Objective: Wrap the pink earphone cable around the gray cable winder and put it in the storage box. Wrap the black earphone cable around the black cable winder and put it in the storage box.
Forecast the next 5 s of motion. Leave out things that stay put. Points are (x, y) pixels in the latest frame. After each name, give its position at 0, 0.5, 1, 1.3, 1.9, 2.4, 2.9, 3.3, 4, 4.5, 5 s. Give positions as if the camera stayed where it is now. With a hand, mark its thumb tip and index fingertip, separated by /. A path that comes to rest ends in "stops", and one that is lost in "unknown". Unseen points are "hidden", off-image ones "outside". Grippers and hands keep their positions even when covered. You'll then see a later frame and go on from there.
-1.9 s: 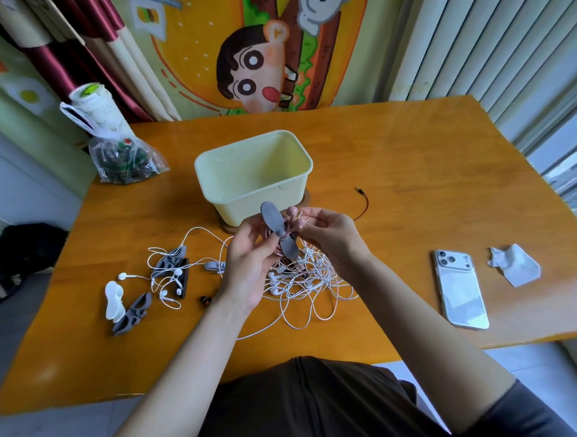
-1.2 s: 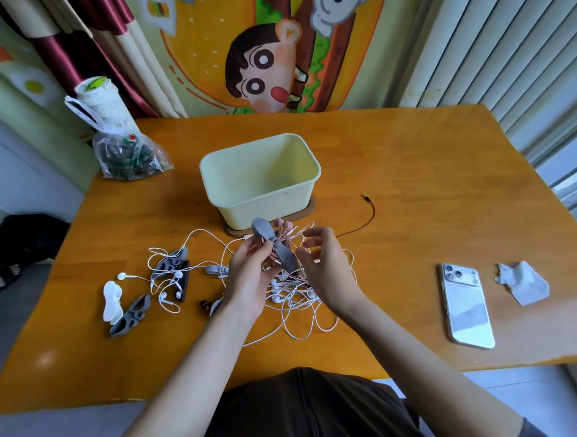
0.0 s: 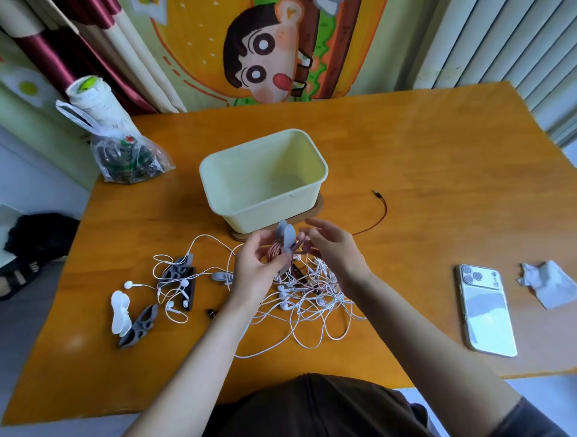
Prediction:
gray cable winder with pink earphones: (285, 243) (266, 222) (249, 169) (247, 183) (236, 202) stops
red and black earphone cable: (378, 223) (378, 223) (378, 223) (378, 223) (378, 223) (295, 251) (262, 209) (303, 103) (293, 159) (299, 195) (285, 194)
left hand: (291, 253)/(283, 231) (271, 224)/(257, 215) (220, 205)/(219, 200) (222, 214)/(219, 210) (216, 228)/(214, 218) (251, 282)/(256, 268) (266, 228)/(263, 208) (254, 223)/(266, 237) (268, 207)/(259, 188) (286, 200)/(301, 210) (256, 172)/(280, 177)
right hand: (310, 230)/(303, 219) (268, 246)/(281, 216) (251, 179)/(263, 168) (243, 186)/(257, 186) (237, 180)/(231, 179) (275, 254)/(283, 255) (253, 183)/(253, 200) (315, 77)/(301, 104) (302, 157)/(294, 180) (314, 151)/(303, 171) (287, 238)/(284, 246)

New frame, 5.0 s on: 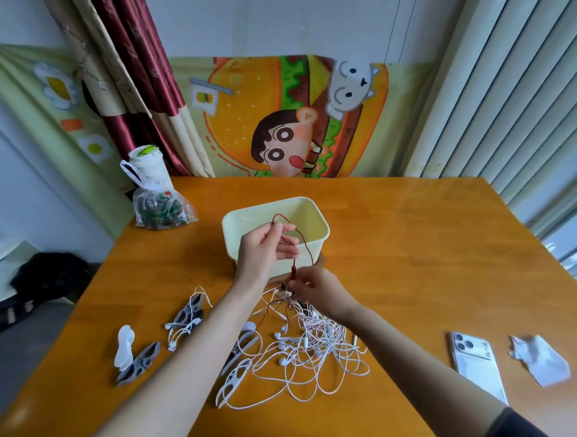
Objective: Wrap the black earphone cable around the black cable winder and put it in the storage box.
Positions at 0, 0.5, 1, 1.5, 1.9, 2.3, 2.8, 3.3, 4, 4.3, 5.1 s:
red and black earphone cable: (296, 243) (309, 228) (303, 256) (304, 248) (301, 236) (325, 212) (295, 248) (283, 253) (284, 251) (281, 254) (298, 281)
tangled white earphones: (316, 339) (320, 334) (316, 331) (319, 335) (318, 335) (308, 333) (307, 326) (308, 328) (305, 331) (306, 331) (322, 331)
left hand: (275, 223)/(294, 229) (304, 276)/(310, 274) (298, 276)/(299, 270) (293, 279)/(294, 278) (309, 271)/(312, 275) (283, 282)/(291, 296) (286, 245)/(298, 252) (268, 247)/(282, 255) (280, 245)/(293, 252) (265, 242)/(277, 247) (317, 298)/(317, 303)
right hand: (293, 282)/(289, 289) (305, 237)/(305, 247) (298, 251)/(299, 256) (315, 246)/(310, 251) (309, 227)/(304, 235) (337, 196)/(328, 204) (299, 276)/(297, 268) (299, 280)/(297, 281) (296, 291)/(286, 277) (291, 293)/(292, 289) (322, 285)/(323, 283)

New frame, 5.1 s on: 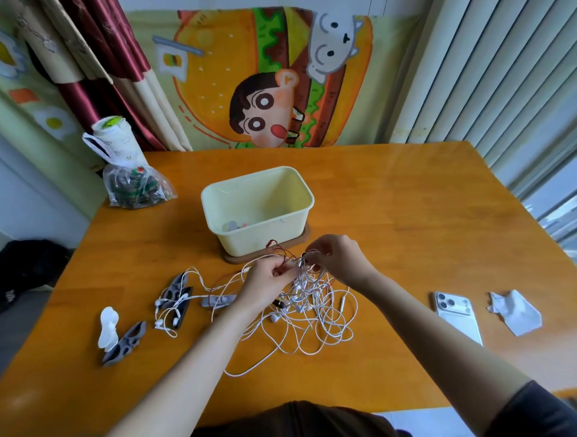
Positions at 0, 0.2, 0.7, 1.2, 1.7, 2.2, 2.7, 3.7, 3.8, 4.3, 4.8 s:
red and black earphone cable: (281, 250) (282, 252) (278, 252) (276, 255) (274, 256) (276, 254) (274, 255) (288, 259) (287, 260) (279, 263) (283, 253)
tangled white earphones: (308, 299) (306, 299) (302, 301) (298, 302) (300, 302) (296, 302) (297, 304) (303, 309) stops
left hand: (302, 267)/(302, 272) (291, 258)/(292, 266) (279, 250)/(288, 259) (278, 248)/(282, 257) (291, 268)/(294, 262) (290, 262)/(283, 251) (288, 257)/(289, 252) (287, 241)/(294, 262) (280, 241)/(282, 262) (281, 242)/(279, 268) (249, 256)/(253, 254)
right hand: (307, 254)/(307, 251) (308, 254)/(306, 254) (303, 254)/(304, 247) (294, 259)/(293, 253) (303, 255)/(301, 255) (297, 251)/(302, 270) (294, 257)/(301, 277) (297, 252)/(283, 239) (292, 249)/(287, 260) (274, 264)/(273, 258) (294, 236)/(296, 246)

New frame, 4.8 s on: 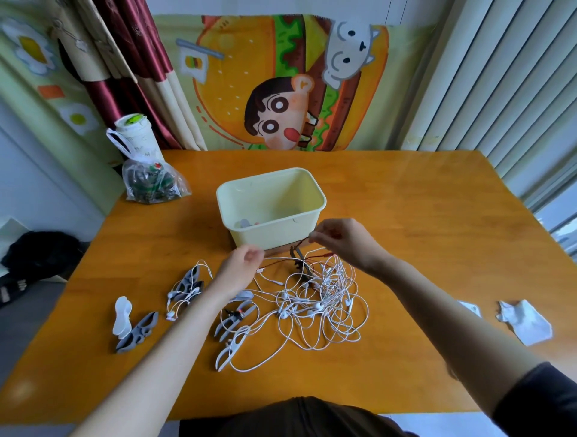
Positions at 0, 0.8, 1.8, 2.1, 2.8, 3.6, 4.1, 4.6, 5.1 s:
red and black earphone cable: (296, 250) (291, 232) (282, 210) (293, 243) (293, 229) (303, 244) (337, 187) (322, 261) (381, 276)
left hand: (262, 251)/(266, 250) (232, 209)/(246, 219) (273, 195)/(283, 196) (236, 222)/(246, 223) (287, 223)/(296, 216) (245, 219)/(252, 222) (292, 273)/(294, 277) (318, 237)/(315, 256) (289, 280)/(290, 293)
right hand: (308, 233)/(310, 243) (310, 238)/(313, 252) (295, 223)/(297, 244) (352, 248)/(352, 264) (294, 207)/(304, 225) (360, 258)/(359, 274) (371, 156)/(368, 170) (313, 256)/(303, 245) (389, 255)/(376, 261)

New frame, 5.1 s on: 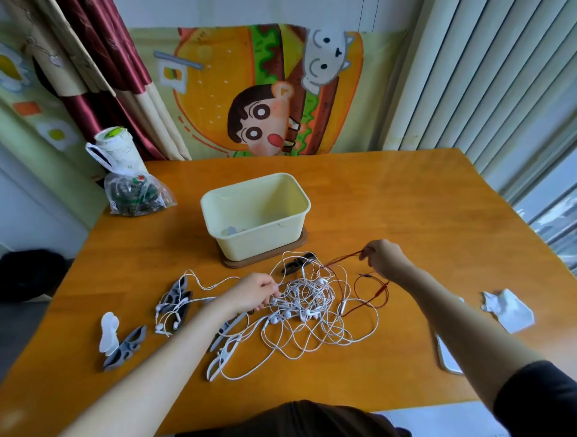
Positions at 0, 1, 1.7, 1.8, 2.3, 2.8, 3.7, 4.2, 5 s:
red and black earphone cable: (367, 275) (363, 309) (358, 302) (359, 303) (352, 303) (347, 306) (332, 312) (335, 318) (336, 319)
black cable winder: (298, 263) (298, 263) (298, 263) (299, 261) (309, 261) (315, 265) (300, 277) (296, 261) (295, 256)
left hand: (276, 284)/(278, 297) (289, 278)/(293, 268) (291, 268)/(288, 267) (289, 264)/(286, 264) (296, 260)/(297, 262) (310, 276)/(315, 258) (306, 275)/(293, 266) (296, 270)/(296, 266) (297, 264)/(297, 250)
right hand: (374, 253)/(362, 259) (323, 274)/(319, 286) (321, 273)/(318, 284) (321, 275)/(317, 283) (331, 265)/(328, 269) (325, 259)/(322, 266) (302, 247)/(301, 254) (308, 257)/(308, 263) (299, 251)/(302, 260)

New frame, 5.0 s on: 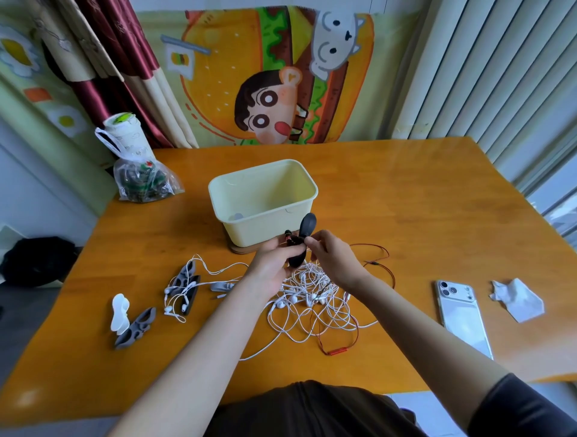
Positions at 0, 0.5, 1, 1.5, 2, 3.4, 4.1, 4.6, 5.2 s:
red and black earphone cable: (343, 302) (333, 295) (330, 295) (329, 296) (329, 295) (340, 279) (334, 285) (333, 290) (331, 298)
black cable winder: (302, 241) (299, 233) (289, 233) (287, 235) (293, 245) (301, 243) (276, 228) (283, 227) (278, 231)
left hand: (304, 247)/(304, 234) (297, 225)/(298, 227) (284, 229)/(289, 225) (283, 233)/(291, 230) (291, 239)/(296, 240) (299, 244)/(307, 237) (275, 228)/(282, 225) (280, 225)/(288, 220) (275, 230)/(281, 228)
right hand: (306, 234)/(309, 244) (308, 230)/(306, 241) (305, 231)/(299, 240) (306, 235)/(302, 240) (303, 243)/(300, 248) (318, 219)/(315, 222) (316, 231)/(314, 237) (309, 246)/(307, 252) (285, 259)/(282, 265)

